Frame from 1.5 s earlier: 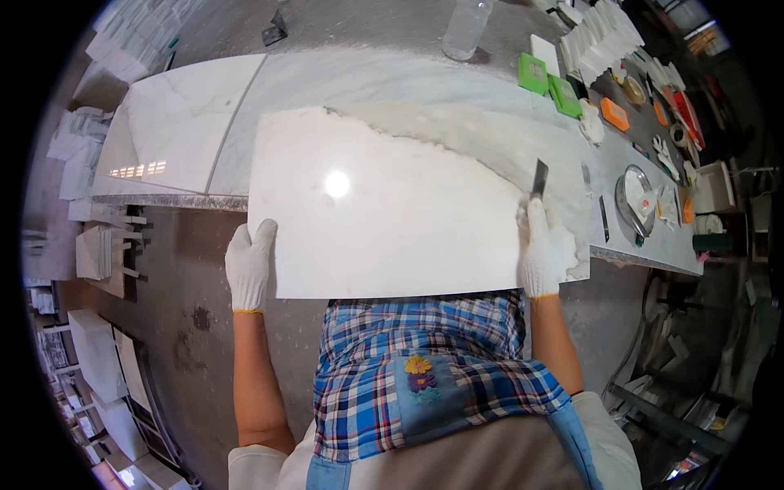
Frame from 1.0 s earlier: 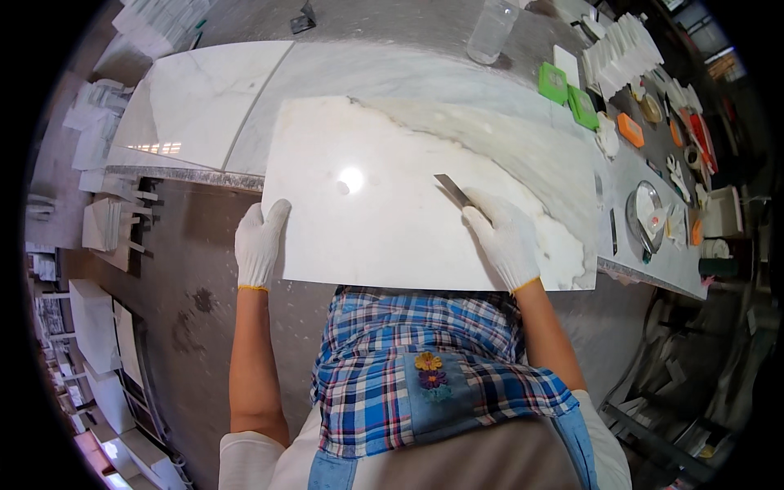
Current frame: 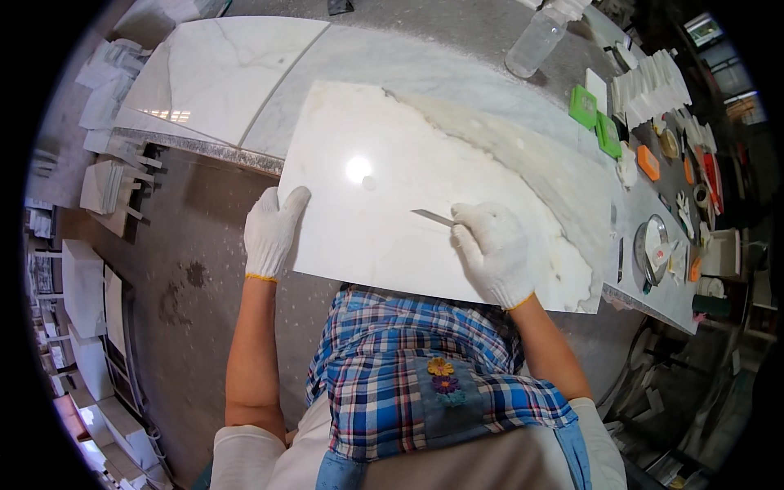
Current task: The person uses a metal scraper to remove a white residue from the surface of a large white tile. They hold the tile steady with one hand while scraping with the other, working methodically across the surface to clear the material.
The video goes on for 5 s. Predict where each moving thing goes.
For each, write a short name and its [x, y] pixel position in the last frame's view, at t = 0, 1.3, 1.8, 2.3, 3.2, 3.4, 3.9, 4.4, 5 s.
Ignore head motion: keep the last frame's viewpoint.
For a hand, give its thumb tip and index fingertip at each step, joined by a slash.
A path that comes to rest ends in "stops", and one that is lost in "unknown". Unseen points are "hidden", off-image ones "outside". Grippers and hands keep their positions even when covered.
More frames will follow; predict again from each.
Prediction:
metal scraper blade: [435, 218] [455, 208] [457, 205] [455, 201] [456, 201] [455, 198] [453, 194] [448, 186] [455, 195]
left hand: [305, 191]/[290, 204] [304, 191]/[290, 203] [304, 193]/[289, 203] [303, 191]/[287, 201] [451, 236]/[446, 196] [453, 239]/[445, 194] [454, 238]/[440, 191] [453, 230]/[435, 183] [455, 240]/[441, 194]
right hand: [463, 226]/[462, 213] [477, 235]/[474, 221] [483, 243]/[478, 219] [481, 237]/[480, 227] [484, 237]/[481, 223] [483, 237]/[478, 218] [478, 232]/[477, 218] [472, 222]/[472, 210] [480, 231]/[479, 219]

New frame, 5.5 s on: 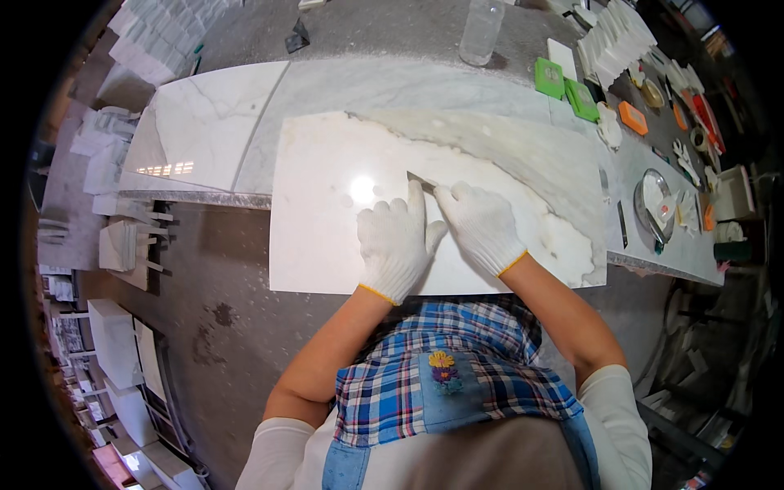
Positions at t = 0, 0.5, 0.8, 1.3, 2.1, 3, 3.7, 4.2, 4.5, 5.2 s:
large white marble tile with gray band: [432, 198] [432, 198] [432, 198] [462, 200] [453, 200] [439, 201] [436, 198] [438, 198] [438, 199] [449, 200]
metal scraper blade: [423, 183] [436, 200] [561, 221] [636, 247] hidden [622, 226] [462, 234] [395, 223] [463, 213] [629, 212]
left hand: [437, 225]/[409, 188] [398, 206]/[381, 187] [403, 245]/[395, 232] [268, 210]/[264, 199] [253, 209]/[246, 202] [275, 200]/[281, 223] [279, 204]/[282, 221] stops
right hand: [454, 212]/[447, 198] [472, 227]/[464, 208] [558, 246]/[556, 236] [624, 261]/[619, 260] [601, 312]/[594, 309] [613, 255]/[607, 251] [483, 244]/[482, 235] [422, 231]/[424, 222] [486, 229]/[488, 217] [628, 236]/[628, 233]

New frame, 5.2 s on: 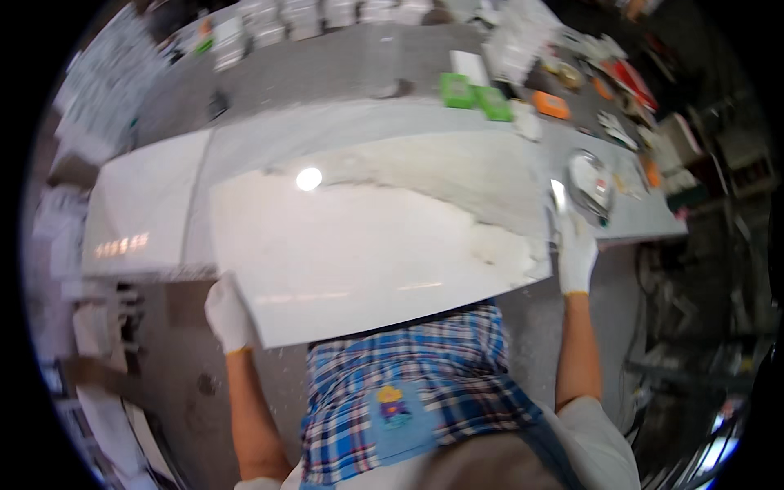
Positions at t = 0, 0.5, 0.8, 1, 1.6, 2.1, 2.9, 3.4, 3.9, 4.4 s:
large white marble tile with gray band: [382, 233] [390, 231] [391, 231] [391, 232] [391, 233] [367, 244] [363, 237] [365, 236] [366, 236] [358, 236]
metal scraper blade: [559, 197] [592, 187] [584, 184] [584, 182] stops
small white glue bottle: [599, 181] [599, 181] [599, 181] [599, 180] [599, 179] [557, 171] [425, 174] [425, 174] [425, 176] [378, 195]
left hand: [225, 273]/[235, 283] [213, 274]/[227, 295] [212, 274]/[222, 298] [211, 274]/[223, 297] [213, 274]/[223, 297] [220, 277]/[226, 297] [232, 273]/[232, 295] stops
right hand: [565, 220]/[565, 216] [602, 194]/[602, 193] [587, 174]/[588, 176] [580, 167]/[580, 172] [602, 174]/[601, 181] [551, 158]/[551, 159] [433, 174]/[447, 163] [432, 173]/[444, 164] [433, 174]/[448, 163] [383, 197]/[398, 188]

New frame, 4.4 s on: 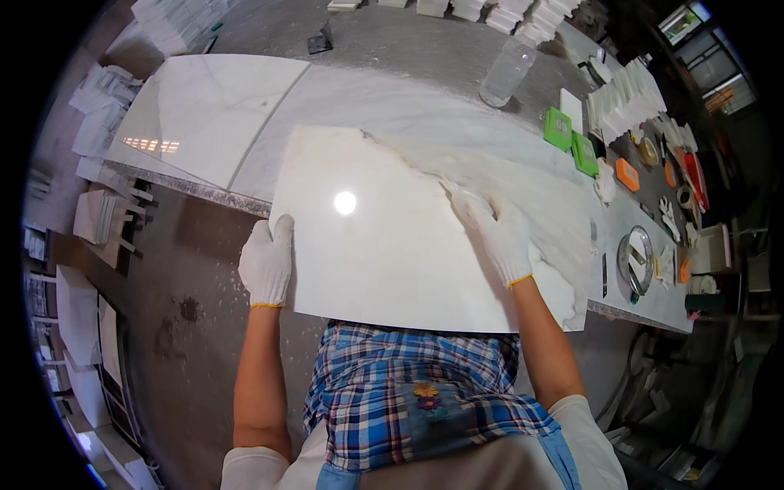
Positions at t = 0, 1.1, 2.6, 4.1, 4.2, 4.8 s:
large white marble tile with gray band: [428, 229] [423, 227] [413, 233] [413, 233] [412, 233] [406, 232]
small white glue bottle: [458, 197] [438, 190] [418, 182] [404, 234] [402, 235] [370, 240]
right hand: [469, 203]/[480, 199] [451, 194]/[462, 185] [436, 187]/[445, 178] [431, 236]/[437, 225] [429, 236]/[436, 224] [402, 236]/[408, 224]

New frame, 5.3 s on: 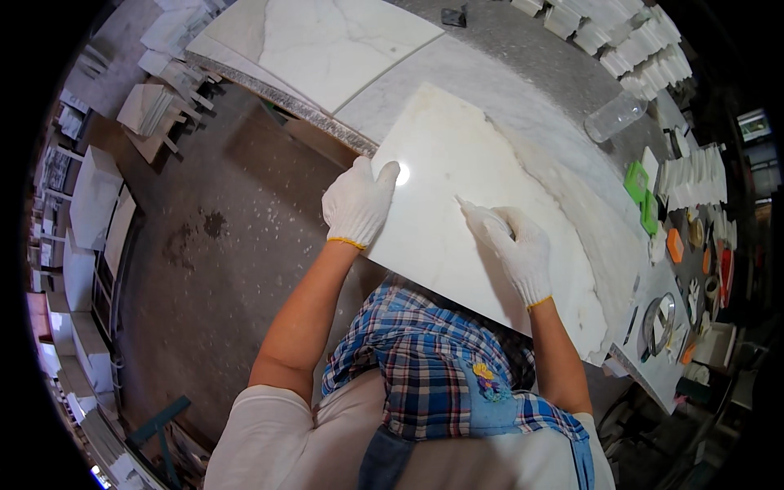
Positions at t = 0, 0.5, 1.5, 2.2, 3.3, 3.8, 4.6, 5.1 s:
large white marble tile with gray band: [495, 223] [510, 225] [509, 236] [495, 242] [510, 229] stops
metal scraper blade: [662, 320] [662, 320] [662, 320] [659, 318] [628, 263] [608, 170] [619, 167] [590, 214]
small white glue bottle: [473, 216] [559, 232] [673, 318] stops
left hand: [394, 166]/[366, 179] [383, 164]/[359, 173] [358, 152]/[335, 170] [368, 155]/[344, 166] [381, 159]/[354, 171] [382, 163]/[354, 176] stops
right hand: [490, 223]/[493, 216] [548, 238]/[548, 227] [662, 315]/[662, 318] [646, 330]/[647, 335] [605, 274]/[607, 268] [593, 180]/[582, 181] [604, 179]/[594, 176] [577, 229]/[585, 221]

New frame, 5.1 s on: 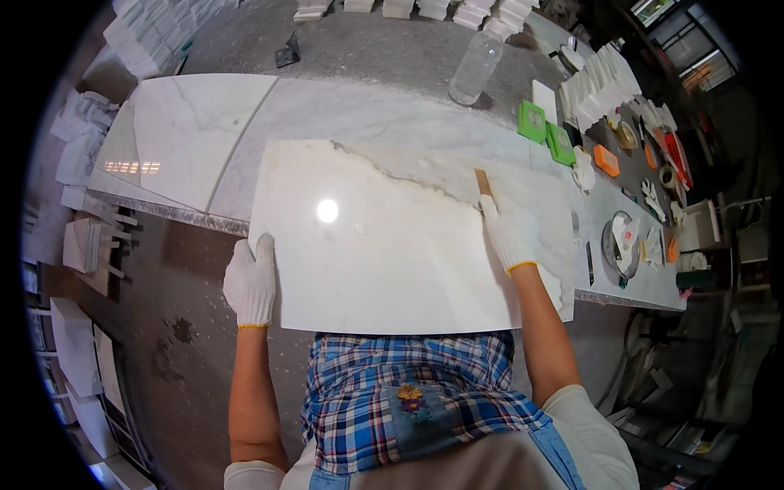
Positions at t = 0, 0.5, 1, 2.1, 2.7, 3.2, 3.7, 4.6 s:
metal scraper blade: [483, 184] [478, 178] [477, 190] [455, 182] [434, 176] [410, 184] [407, 195] [405, 192]
right hand: [484, 201]/[492, 188] [476, 194]/[486, 178] [480, 205]/[485, 188] [460, 200]/[461, 186] [435, 196]/[440, 178] [413, 204]/[417, 186] [410, 215]/[414, 192] [409, 210]/[407, 187]

